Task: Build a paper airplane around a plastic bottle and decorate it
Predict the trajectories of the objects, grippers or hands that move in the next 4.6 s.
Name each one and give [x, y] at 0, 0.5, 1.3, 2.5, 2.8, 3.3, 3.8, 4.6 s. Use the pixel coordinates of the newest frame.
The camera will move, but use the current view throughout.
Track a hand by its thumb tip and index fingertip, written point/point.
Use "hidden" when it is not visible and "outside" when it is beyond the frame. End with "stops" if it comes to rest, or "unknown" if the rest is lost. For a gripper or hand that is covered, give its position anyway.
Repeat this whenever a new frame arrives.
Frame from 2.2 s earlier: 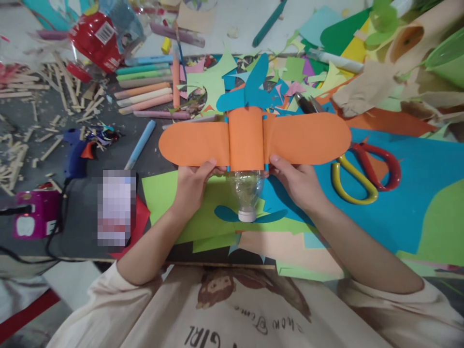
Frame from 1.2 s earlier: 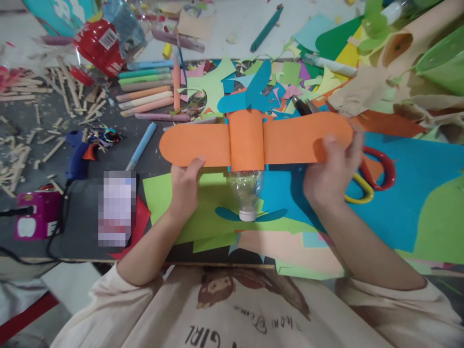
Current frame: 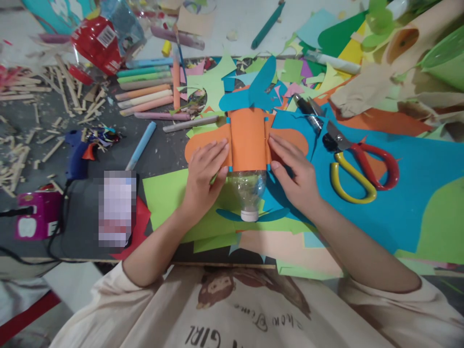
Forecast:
orange and blue paper bottle airplane: [249, 142] [247, 142] [244, 151] [245, 152] stops
left hand: [226, 167]/[234, 146] [226, 168]/[234, 147] [223, 165]/[226, 145] [228, 172]/[230, 140] [229, 177]/[231, 141] [231, 179]/[234, 143] stops
right hand: [271, 164]/[262, 138] [268, 164]/[259, 139] [265, 168]/[259, 139] [265, 175]/[259, 137] [264, 178]/[259, 140] stops

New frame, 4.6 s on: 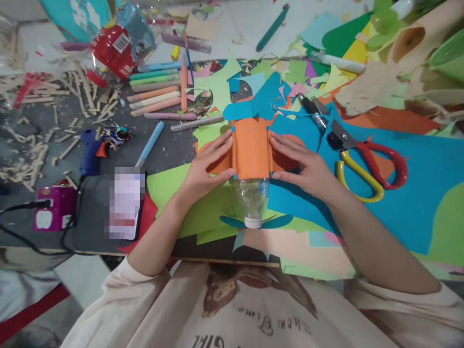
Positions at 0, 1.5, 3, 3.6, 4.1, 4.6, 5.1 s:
orange and blue paper bottle airplane: [252, 150] [251, 149] [250, 148] [251, 148] [250, 147] [247, 148] [248, 133]
left hand: [238, 174]/[239, 138] [235, 172]/[237, 138] [233, 171]/[236, 138] [235, 171]/[239, 138] [235, 172]/[226, 130] [231, 165]/[228, 138] [228, 167]/[236, 153]
right hand: [268, 178]/[263, 138] [268, 178]/[263, 137] [268, 177]/[262, 135] [266, 178]/[261, 135] [273, 173]/[271, 135] [258, 212]/[251, 210] [286, 156]/[286, 126]

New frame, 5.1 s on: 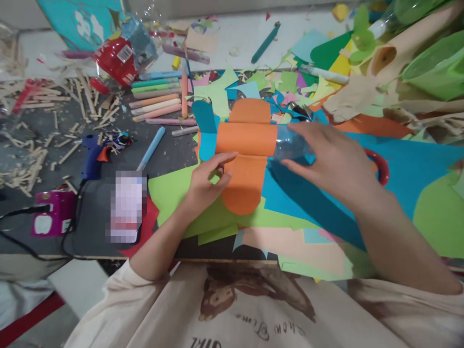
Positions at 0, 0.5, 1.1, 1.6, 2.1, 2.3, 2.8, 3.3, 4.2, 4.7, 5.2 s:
orange and blue paper bottle airplane: [246, 139] [246, 125] stops
black marker: [302, 111] [312, 129] [321, 144] [323, 140] [295, 176] [280, 193] [411, 96] [344, 122] stops
gray pen: [186, 130] [186, 130] [186, 130] [186, 130] [186, 130] [186, 130] [186, 130] [189, 143] [184, 147] stops
large blue paper sheet: [341, 209] [341, 209] [341, 209] [341, 209] [341, 209] [341, 209] [341, 209] [341, 209] [351, 205] [349, 194] [349, 204]
small blue paper rectangle: hidden hidden hidden hidden hidden hidden hidden hidden hidden [282, 198] [287, 208]
left hand: [227, 170]/[235, 157] [237, 179]/[241, 177] [230, 172]/[238, 156] [231, 174]/[241, 164] [243, 188]/[248, 180] [256, 204]/[256, 192] [199, 153]/[205, 146] [194, 146]/[189, 142] [222, 184]/[236, 174] [240, 173]/[243, 156] [297, 207]/[293, 177]
right hand: [281, 159]/[280, 132] [275, 147]/[274, 119] [310, 144]/[307, 129] [316, 146]/[316, 128] unknown

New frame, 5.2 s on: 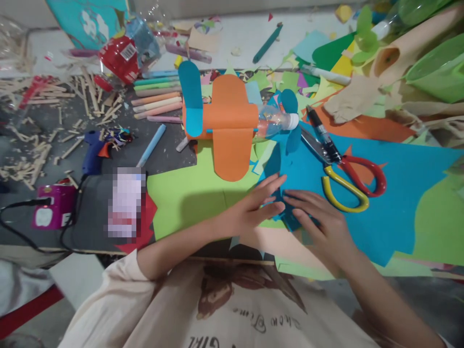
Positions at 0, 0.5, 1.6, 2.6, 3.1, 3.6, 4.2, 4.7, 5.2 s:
orange and blue paper bottle airplane: [233, 120] [233, 120] [233, 120] [241, 109] [243, 87] [242, 93] stops
large blue paper sheet: [348, 205] [352, 207] [350, 194] stops
small blue paper rectangle: [285, 208] [288, 202] [254, 204] [254, 204] [253, 206] [257, 209] [254, 208] stops
left hand: [294, 206]/[292, 177] [278, 196]/[285, 179] [215, 183]/[224, 170] [241, 121]/[255, 97] [252, 134]/[263, 111] [263, 221]/[273, 199] [259, 218]/[270, 198] [257, 214]/[266, 197] [256, 207]/[261, 187]
right hand: [294, 209]/[282, 196] [273, 183]/[271, 155] [285, 177]/[277, 176] [292, 174]/[280, 174] [288, 174]/[277, 171] [277, 170]/[266, 168] [268, 177]/[252, 173] [269, 179]/[252, 178] [270, 179]/[254, 172]

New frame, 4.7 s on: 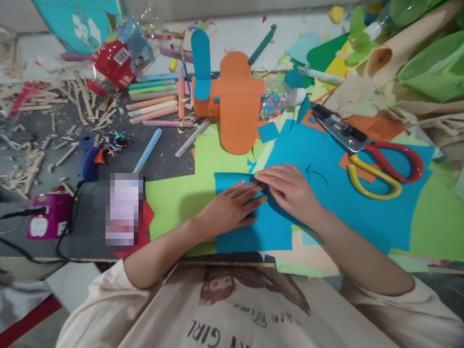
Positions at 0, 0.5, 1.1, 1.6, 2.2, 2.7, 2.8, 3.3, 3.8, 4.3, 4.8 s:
small blue paper rectangle: [253, 213] [252, 212] [253, 211] [254, 212] [251, 205] [251, 206] [252, 203] stops
left hand: [257, 217]/[265, 199] [255, 209]/[260, 189] [256, 206]/[256, 179] [255, 208]/[258, 182] [253, 200]/[253, 173] [249, 209]/[255, 181] [249, 209]/[255, 180] [258, 214]/[254, 178] stops
right hand: [268, 182]/[251, 180] [268, 181]/[252, 175] [268, 183]/[254, 180] [263, 184]/[252, 174] [257, 191]/[252, 166] [258, 195]/[253, 167] unknown

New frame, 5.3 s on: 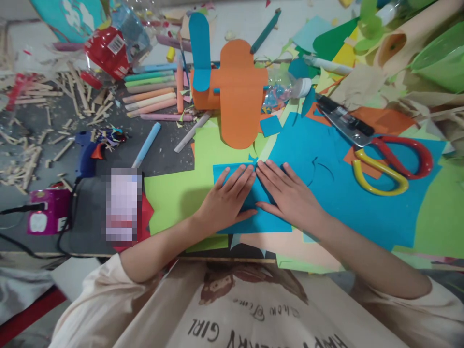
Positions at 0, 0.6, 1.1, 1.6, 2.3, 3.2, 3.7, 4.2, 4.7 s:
right hand: [255, 201]/[253, 167] [256, 201]/[252, 169] [264, 202]/[259, 181] [261, 200]/[257, 179] [261, 200]/[256, 177] stops

